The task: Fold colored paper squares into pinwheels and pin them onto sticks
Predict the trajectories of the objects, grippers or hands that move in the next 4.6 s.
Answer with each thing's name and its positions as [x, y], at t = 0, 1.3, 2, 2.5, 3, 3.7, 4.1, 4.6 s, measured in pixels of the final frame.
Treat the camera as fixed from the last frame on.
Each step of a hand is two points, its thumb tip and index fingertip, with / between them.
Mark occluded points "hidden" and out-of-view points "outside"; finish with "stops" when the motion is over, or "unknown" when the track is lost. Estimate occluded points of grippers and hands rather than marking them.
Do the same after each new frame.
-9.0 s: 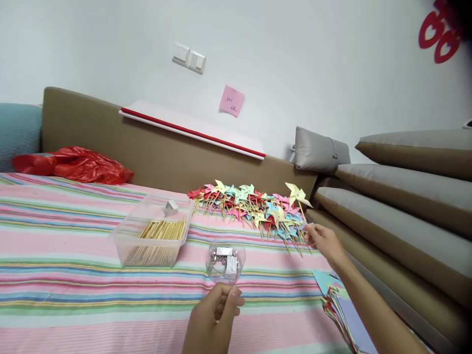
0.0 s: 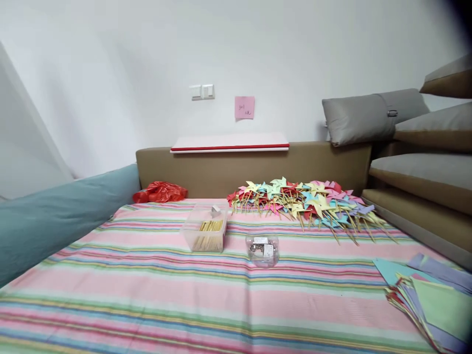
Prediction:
light green paper square: [445, 308] hidden hidden [266, 291] [266, 284] [252, 278] [260, 282] [266, 276]

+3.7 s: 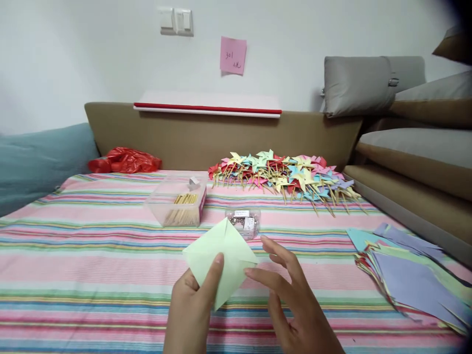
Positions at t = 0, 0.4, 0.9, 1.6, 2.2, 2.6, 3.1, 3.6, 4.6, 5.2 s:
light green paper square: [221, 261] [231, 264] [238, 257] [241, 262] [241, 263] [257, 276] [261, 287] [262, 261] [257, 271] [254, 265]
left hand: [226, 253]/[226, 248] [227, 257]/[237, 257] [235, 262]/[245, 261] [253, 268]/[259, 264] [252, 265]/[252, 258] [264, 283]/[256, 253] [267, 293]/[260, 254] [268, 274]/[265, 278] [260, 268]/[256, 283] [256, 266]/[255, 286]
right hand: [270, 288]/[246, 271] [259, 282]/[246, 284] [261, 270]/[257, 279] [260, 269]/[263, 283] [264, 266]/[274, 266] [267, 270]/[270, 243] [266, 284]/[262, 259] [270, 262]/[265, 244] [271, 260]/[263, 257] [270, 262]/[262, 257]

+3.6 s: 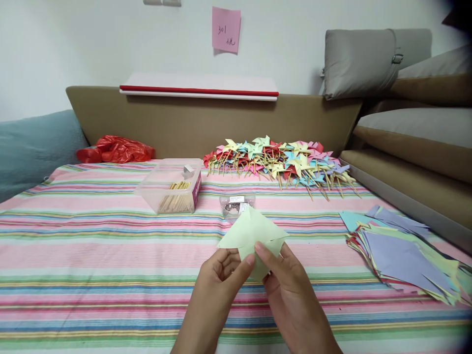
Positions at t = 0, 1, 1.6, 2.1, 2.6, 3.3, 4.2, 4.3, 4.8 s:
light green paper square: [253, 241] [248, 250] [245, 245] [233, 240] [234, 239] [241, 239] [245, 245] [250, 248] [253, 258]
left hand: [258, 252]/[256, 257] [250, 247]/[246, 262] [246, 245]/[245, 264] [231, 242]/[235, 253] [229, 238]/[232, 252] [240, 245]/[235, 269] [247, 247]/[237, 275] [250, 249]/[240, 276] [251, 256]/[235, 276]
right hand: [260, 241]/[258, 226] [262, 239]/[255, 237] [260, 241]/[253, 238] [265, 256]/[253, 242] [246, 267]/[239, 269] [250, 252]/[251, 260] [261, 242]/[264, 231] [259, 244]/[252, 240] [250, 258]/[246, 251]

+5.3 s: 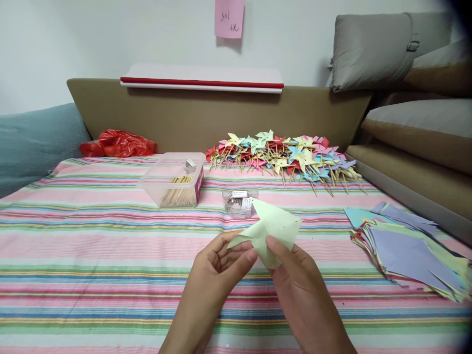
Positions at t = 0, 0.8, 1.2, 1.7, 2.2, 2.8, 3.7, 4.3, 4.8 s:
light green paper square: [268, 232] [241, 236] [231, 235] [241, 237] [245, 238] [246, 239] [258, 257] [261, 245] [257, 239]
left hand: [259, 249]/[254, 234] [236, 233]/[236, 238] [222, 227]/[229, 236] [242, 239]/[242, 253] [249, 242]/[250, 252] [248, 240]/[241, 264] [254, 254]/[230, 278] [255, 250]/[248, 254] [257, 244]/[258, 247]
right hand: [270, 234]/[258, 228] [273, 234]/[270, 220] [252, 258]/[240, 259] [255, 246]/[253, 251] [254, 245]/[255, 254] [252, 245]/[255, 257] [256, 258]/[248, 254] [262, 244]/[256, 234] [260, 243]/[252, 234]

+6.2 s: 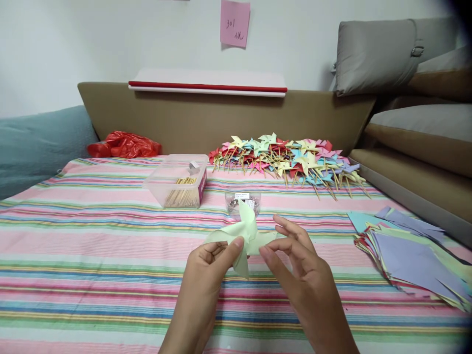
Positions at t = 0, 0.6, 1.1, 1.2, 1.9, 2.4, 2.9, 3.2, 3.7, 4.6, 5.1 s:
light green paper square: [244, 238] [250, 241] [250, 237] [251, 235] [235, 233] [233, 227] [192, 216] [176, 214] [163, 213] [180, 207] [184, 208]
left hand: [244, 236]/[247, 248] [254, 242]/[257, 245] [252, 243]/[254, 241] [254, 244]/[254, 243] [243, 242]/[232, 243] [236, 233]/[228, 237] [190, 212]/[189, 215] [179, 216]/[177, 218] [165, 215]/[165, 216] [178, 213]/[179, 207] [183, 213]/[186, 207]
right hand: [264, 247]/[263, 258] [259, 247]/[263, 258] [259, 243]/[262, 254] [258, 243]/[262, 252] [244, 240]/[240, 243] [252, 238]/[251, 236] [270, 221]/[272, 217] [241, 202]/[243, 196] [229, 205]/[230, 200] unknown

